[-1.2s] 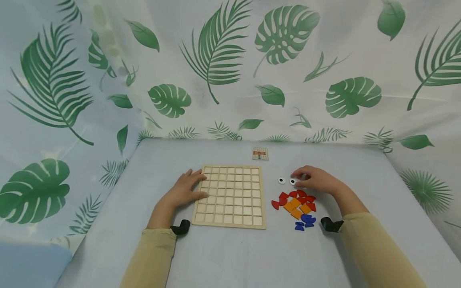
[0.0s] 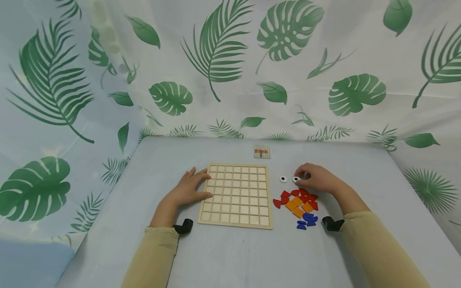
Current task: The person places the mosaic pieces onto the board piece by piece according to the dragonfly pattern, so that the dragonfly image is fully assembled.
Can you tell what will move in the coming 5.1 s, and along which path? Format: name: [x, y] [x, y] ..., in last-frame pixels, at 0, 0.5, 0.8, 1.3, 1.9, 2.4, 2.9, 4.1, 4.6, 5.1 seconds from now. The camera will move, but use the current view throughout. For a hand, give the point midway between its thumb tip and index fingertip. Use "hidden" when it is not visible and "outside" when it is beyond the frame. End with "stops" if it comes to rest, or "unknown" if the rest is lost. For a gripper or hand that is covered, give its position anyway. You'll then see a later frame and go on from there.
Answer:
white eye piece: [296, 179] [286, 172] [272, 168] [247, 171] [230, 173] stops
right hand: [302, 181] [292, 174] [279, 170] [254, 171] [237, 173] [235, 175] [236, 174] [282, 168] [291, 177] [290, 179]

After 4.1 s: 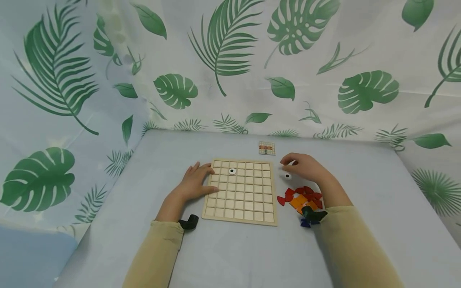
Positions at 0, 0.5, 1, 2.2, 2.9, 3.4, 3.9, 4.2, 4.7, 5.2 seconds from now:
white eye piece: [287, 176] [288, 176] [288, 175] [280, 171] [251, 168] [241, 171] stops
right hand: [288, 166] [297, 175] [295, 177] [287, 173] [259, 169] [249, 171] [248, 172] [248, 171] [264, 166] [312, 177]

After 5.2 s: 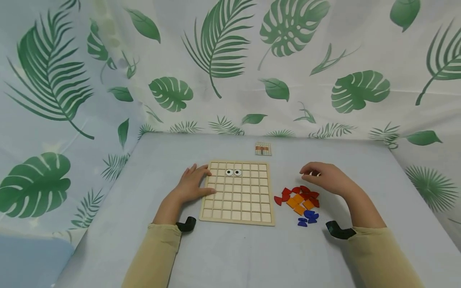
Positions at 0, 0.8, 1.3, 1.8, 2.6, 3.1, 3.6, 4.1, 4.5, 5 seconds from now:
red quarter-circle piece: [314, 194] [314, 194] [314, 195] [315, 194] [294, 175] [261, 174] [241, 177] [238, 179] stops
right hand: [308, 176] [322, 194] [320, 196] [320, 196] [300, 178] [267, 176] [247, 178] stops

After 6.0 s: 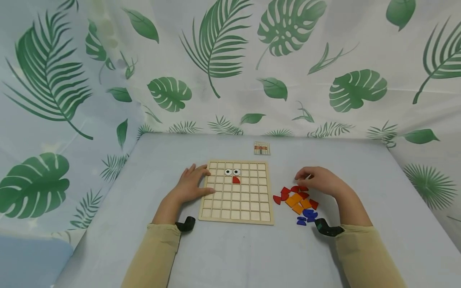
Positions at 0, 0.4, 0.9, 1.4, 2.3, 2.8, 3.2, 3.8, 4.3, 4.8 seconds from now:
red quarter-circle piece: [295, 189] [294, 188] [293, 185] [293, 184] [285, 174] [254, 172] [235, 176] [228, 179] stops
right hand: [302, 182] [302, 186] [301, 185] [301, 185] [292, 176] [263, 173] [243, 177] [236, 179] stops

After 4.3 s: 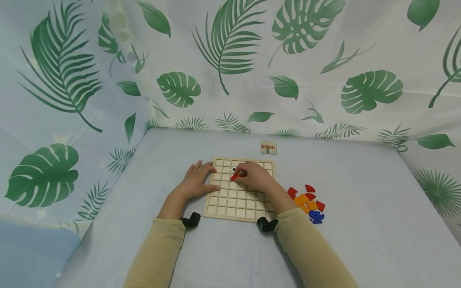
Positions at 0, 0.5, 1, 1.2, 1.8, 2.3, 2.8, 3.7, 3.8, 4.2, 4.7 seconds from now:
red quarter-circle piece: [310, 188] [310, 188] [310, 188] [310, 188] [310, 188] [310, 188] [313, 183] [314, 186] [313, 186] [313, 184] [292, 178]
right hand: [242, 178] [243, 177] [268, 174] [286, 176] [318, 186] [315, 188] [318, 184] [319, 189] [319, 189] [317, 187] [297, 181]

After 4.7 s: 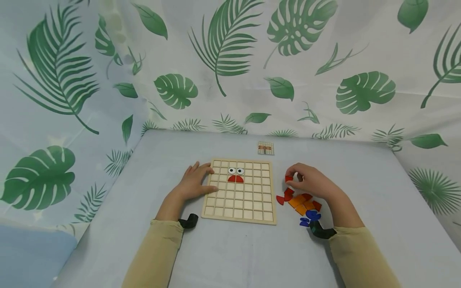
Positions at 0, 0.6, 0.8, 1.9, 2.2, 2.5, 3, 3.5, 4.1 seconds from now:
red quarter-circle piece: [289, 178] [254, 178] [246, 181] [239, 185] stops
right hand: [294, 181] [260, 181] [251, 183] [245, 186] [245, 186] [249, 182] [284, 182] [297, 189] [297, 188]

